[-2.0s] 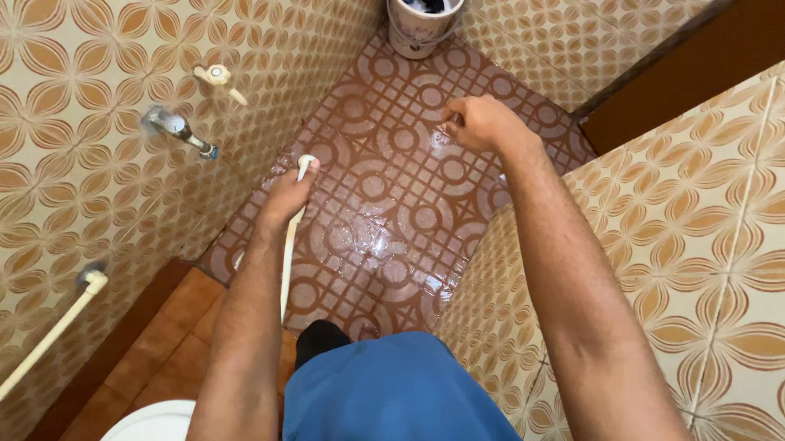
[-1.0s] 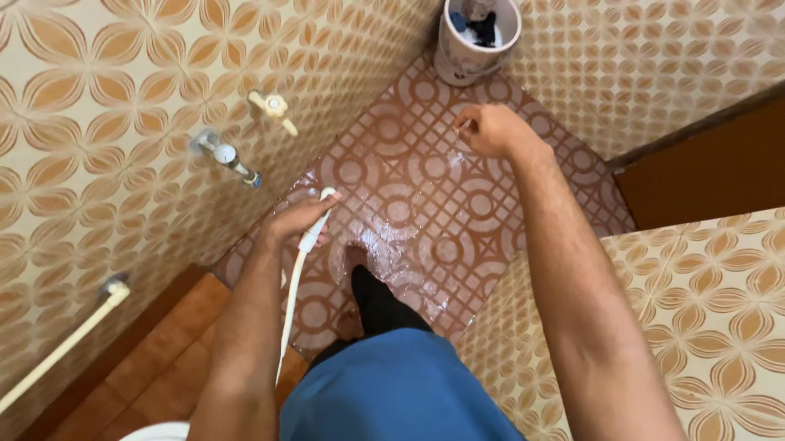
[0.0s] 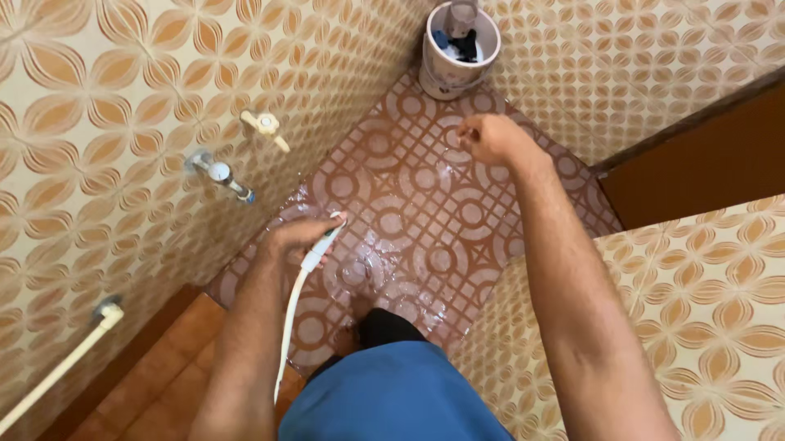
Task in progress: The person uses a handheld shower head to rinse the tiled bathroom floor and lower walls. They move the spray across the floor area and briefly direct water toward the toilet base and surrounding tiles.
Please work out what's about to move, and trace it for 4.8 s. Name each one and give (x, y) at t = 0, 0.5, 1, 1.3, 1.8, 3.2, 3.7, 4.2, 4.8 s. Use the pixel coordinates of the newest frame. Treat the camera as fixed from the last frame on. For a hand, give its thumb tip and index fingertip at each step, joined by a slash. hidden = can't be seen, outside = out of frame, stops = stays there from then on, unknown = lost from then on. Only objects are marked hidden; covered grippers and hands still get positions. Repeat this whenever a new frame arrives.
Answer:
white handheld sprayer with hose: (325, 239) (335, 235) (332, 212) (332, 208) (351, 206) (399, 224) (418, 240) (450, 255) (445, 245)
left hand: (343, 217)/(331, 243) (352, 215)/(342, 241) (338, 195)/(343, 214) (336, 191)/(341, 210) (348, 200)/(360, 211) (400, 213)/(407, 232) (426, 226)/(425, 247) (453, 257)/(453, 267) (452, 247)/(453, 253)
right hand: (462, 145)/(461, 138) (475, 145)/(474, 138) (461, 146)/(460, 140) (460, 141)/(460, 135) (484, 134)/(482, 123) (585, 156)/(586, 147) (607, 185)/(608, 174) (621, 192)/(624, 182) (623, 189)/(625, 178)

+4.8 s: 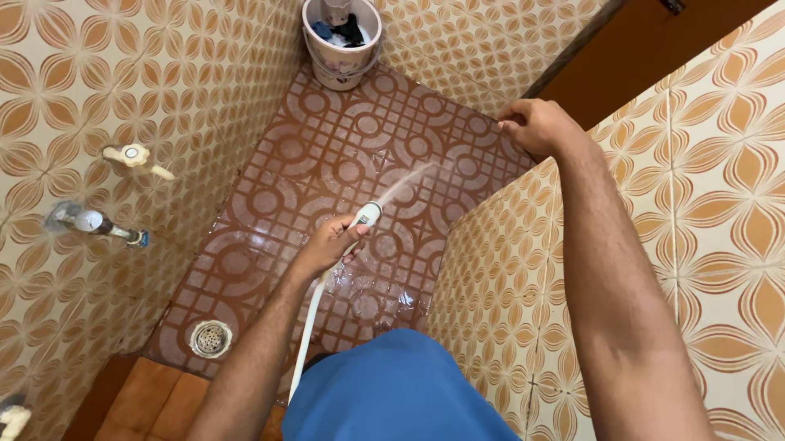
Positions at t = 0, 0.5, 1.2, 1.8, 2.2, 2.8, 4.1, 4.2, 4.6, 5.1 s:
white handheld sprayer with hose: (358, 228) (354, 229) (337, 218) (270, 232) (231, 276) (158, 339) outside outside outside outside
left hand: (365, 228)/(369, 233) (357, 226)/(367, 232) (350, 225)/(350, 230) (282, 229)/(288, 244) (235, 262)/(247, 284) (168, 322)/(187, 345) outside outside outside outside
right hand: (503, 128)/(504, 118) (486, 116)/(484, 106) (478, 113)/(476, 104) (399, 95)/(395, 88) (338, 117)/(332, 107) (285, 144)/(280, 136) (157, 207)/(146, 205) (146, 240)/(133, 240) (165, 401)/(148, 406) (180, 428)/(162, 439)

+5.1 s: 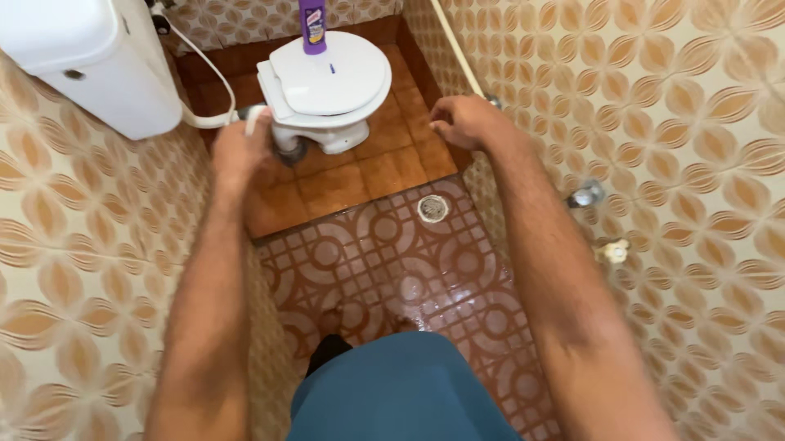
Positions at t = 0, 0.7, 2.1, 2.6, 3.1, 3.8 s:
white handheld sprayer with hose: (253, 123) (248, 233) (326, 165) (333, 204) (335, 250) (370, 224)
left hand: (268, 109)/(266, 140) (243, 218)/(263, 248) (294, 324)/(283, 337) (356, 403)/(347, 415) outside (362, 412)/(353, 420)
right hand: (436, 126)/(438, 118) (411, 162)/(409, 154) (316, 162)/(337, 172) (330, 200)/(349, 202) (334, 255)/(351, 238) (360, 232)/(384, 212)

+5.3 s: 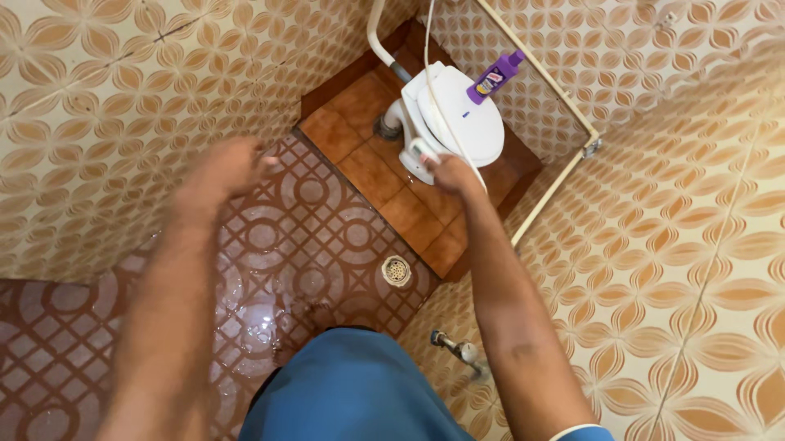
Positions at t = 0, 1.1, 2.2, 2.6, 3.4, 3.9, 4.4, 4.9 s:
white handheld sprayer with hose: (427, 154) (601, 194) (493, 86) (478, 20) (413, 13) (424, 37) (331, 59) (255, 89)
left hand: (277, 162)/(264, 148) (425, 136)/(423, 119) (351, 68)/(351, 52) (318, 49)/(315, 35) (287, 32)/(287, 22) (293, 55)/(298, 40) (227, 114)/(229, 98) (99, 204)/(88, 188)
right hand: (423, 156)/(433, 170) (613, 188)/(591, 193) (501, 78)/(482, 95) (484, 9)/(464, 28) (418, 0)/(404, 26) (430, 18)/(419, 47) (329, 45)/(334, 73) (250, 75)/(263, 101)

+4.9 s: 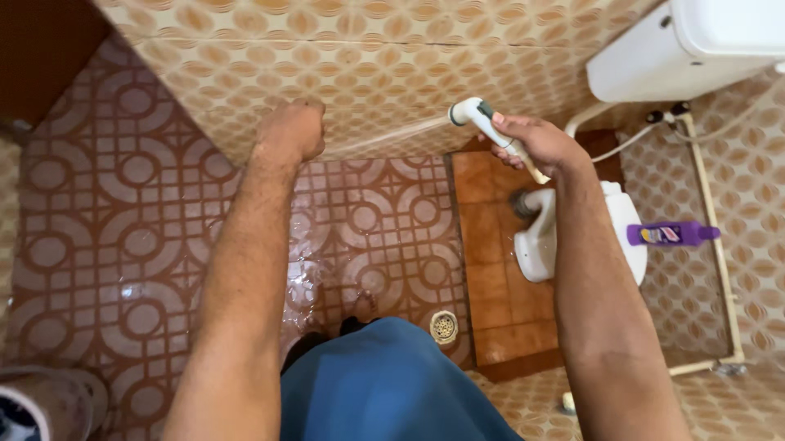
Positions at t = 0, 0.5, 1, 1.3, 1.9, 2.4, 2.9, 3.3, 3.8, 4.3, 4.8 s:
white handheld sprayer with hose: (488, 125) (460, 139) (448, 138) (432, 139) (421, 134) (419, 125) (429, 117) (435, 114) (427, 94) (398, 73) (386, 31)
left hand: (317, 131)/(318, 116) (238, 168)/(236, 155) (248, 179)/(248, 155) (264, 190)/(246, 177) (253, 203)/(238, 183) (313, 169)/(313, 154) (327, 146)/(327, 129) (340, 128)/(340, 114) (320, 125)/(320, 115) (275, 121)/(267, 109) (273, 136)/(264, 133)
right hand: (495, 114)/(485, 136) (469, 131)/(464, 151) (456, 127)/(456, 148) (437, 126)/(442, 146) (422, 127)/(422, 143) (421, 119)/(414, 130) (432, 106)/(427, 117) (440, 107)/(435, 116) (434, 86)/(423, 99) (402, 61)/(396, 79) (380, 19)/(382, 35)

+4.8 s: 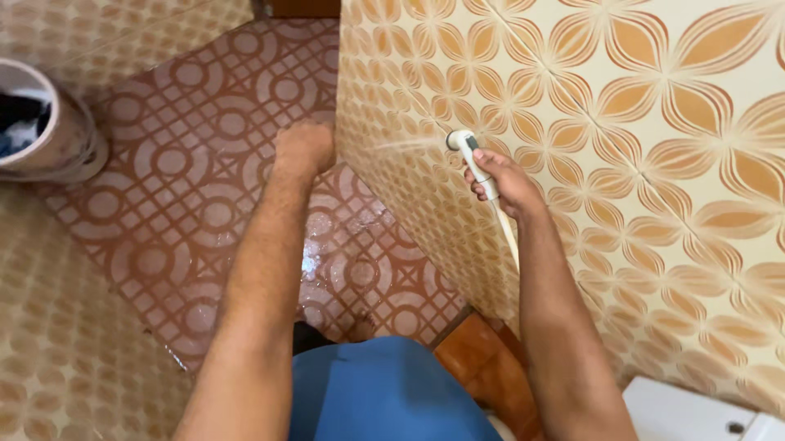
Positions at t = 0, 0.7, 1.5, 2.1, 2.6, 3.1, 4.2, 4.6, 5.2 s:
white handheld sprayer with hose: (475, 163) (430, 174) (428, 154) (397, 160) (367, 200) (346, 217) (327, 300) (334, 268) (387, 175)
left hand: (327, 139)/(328, 132) (247, 194)/(244, 183) (259, 248)/(253, 240) (252, 251)/(243, 236) (265, 273)/(259, 258) (240, 314)/(231, 304) (221, 336)/(210, 324) (232, 324)/(224, 309) (254, 275)/(247, 264)
right hand: (478, 151)/(470, 163) (431, 168)/(422, 174) (435, 143)/(421, 151) (400, 152)/(389, 157) (373, 189)/(357, 196) (350, 204)/(337, 213) (311, 293)/(317, 306) (320, 260)/(318, 273) (388, 168)/(375, 169)

